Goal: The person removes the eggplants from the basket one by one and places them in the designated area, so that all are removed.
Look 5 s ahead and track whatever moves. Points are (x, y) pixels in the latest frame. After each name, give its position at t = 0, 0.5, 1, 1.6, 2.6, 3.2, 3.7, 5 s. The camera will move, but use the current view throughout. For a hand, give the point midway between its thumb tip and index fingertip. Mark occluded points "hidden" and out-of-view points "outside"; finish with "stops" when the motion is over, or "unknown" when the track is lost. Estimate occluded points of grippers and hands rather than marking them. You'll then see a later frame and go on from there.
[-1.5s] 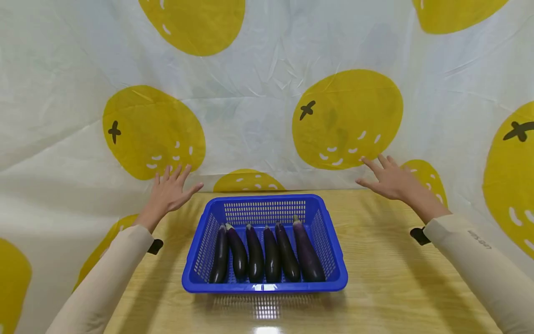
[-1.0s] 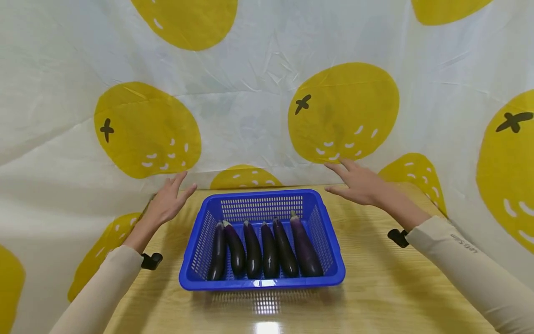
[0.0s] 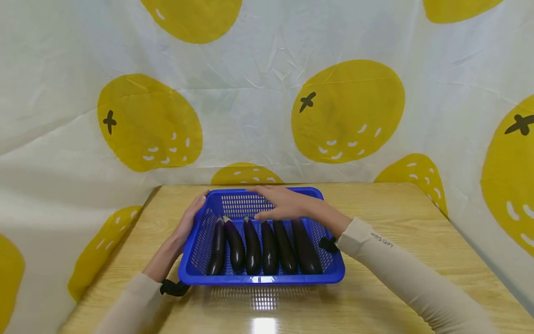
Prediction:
dark purple eggplant: (217, 249) (217, 249) (217, 249) (219, 250) (218, 251) (219, 250) (217, 250) (217, 229)
right hand: (254, 205) (230, 221) (220, 231) (217, 237) (215, 239) (215, 238) (214, 240) (216, 225)

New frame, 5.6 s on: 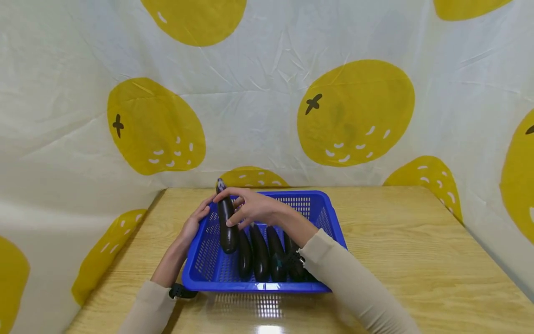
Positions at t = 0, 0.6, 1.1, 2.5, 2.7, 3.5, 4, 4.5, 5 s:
dark purple eggplant: (227, 219) (261, 198) (301, 188) (360, 197) (363, 199) (361, 204) (360, 210) (358, 210) (355, 209)
right hand: (225, 215) (260, 193) (302, 181) (365, 189) (367, 190) (366, 197) (363, 204) stops

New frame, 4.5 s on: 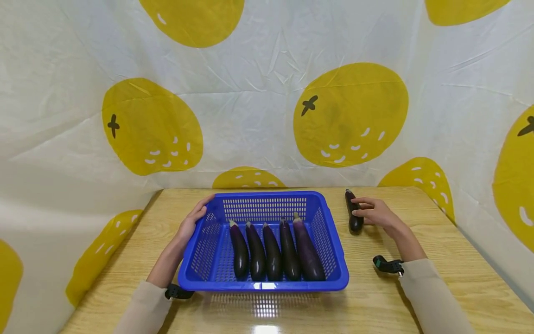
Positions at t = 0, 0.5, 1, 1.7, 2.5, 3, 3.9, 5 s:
right hand: (358, 207) (357, 205) (357, 205) (360, 207) (353, 207) (356, 205) (351, 190) (309, 183)

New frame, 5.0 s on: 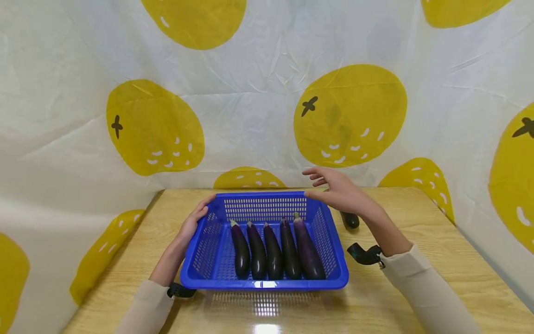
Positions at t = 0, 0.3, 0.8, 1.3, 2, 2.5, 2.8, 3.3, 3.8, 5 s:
dark purple eggplant: (241, 250) (241, 250) (241, 250) (241, 250) (241, 250) (240, 250) (239, 251) (237, 252) (236, 251) (235, 240)
right hand: (310, 184) (291, 183) (271, 190) (254, 206) (240, 224) (237, 233) (235, 238) (231, 244) (229, 250) (230, 237)

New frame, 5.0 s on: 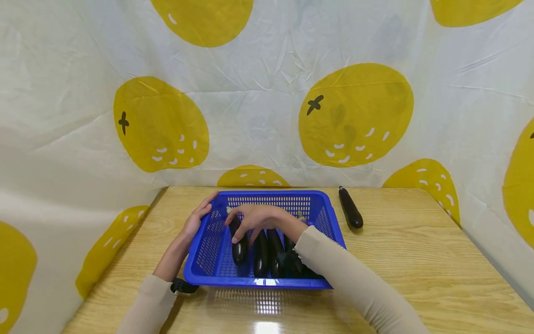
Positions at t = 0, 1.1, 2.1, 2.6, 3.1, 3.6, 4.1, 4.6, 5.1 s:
dark purple eggplant: (239, 238) (246, 224) (266, 206) (281, 203) (301, 198) (322, 198) (342, 198) (356, 196) (372, 192)
right hand: (233, 235) (241, 222) (263, 204) (279, 202) (299, 194) (322, 191) (343, 193) (357, 190) (375, 187)

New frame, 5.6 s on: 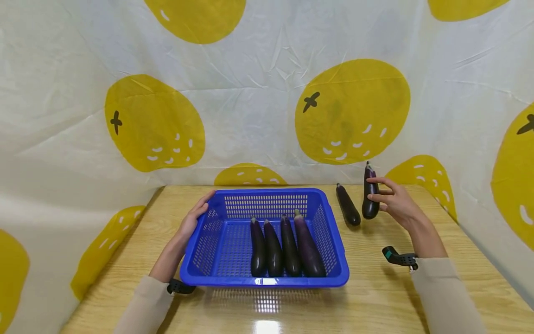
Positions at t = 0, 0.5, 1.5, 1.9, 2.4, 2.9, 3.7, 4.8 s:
dark purple eggplant: (370, 192) (373, 196) (368, 200) (366, 200) (365, 202) (364, 204) (363, 204) (360, 206)
right hand: (373, 187) (376, 190) (373, 201) (374, 200) (372, 201) (371, 202) stops

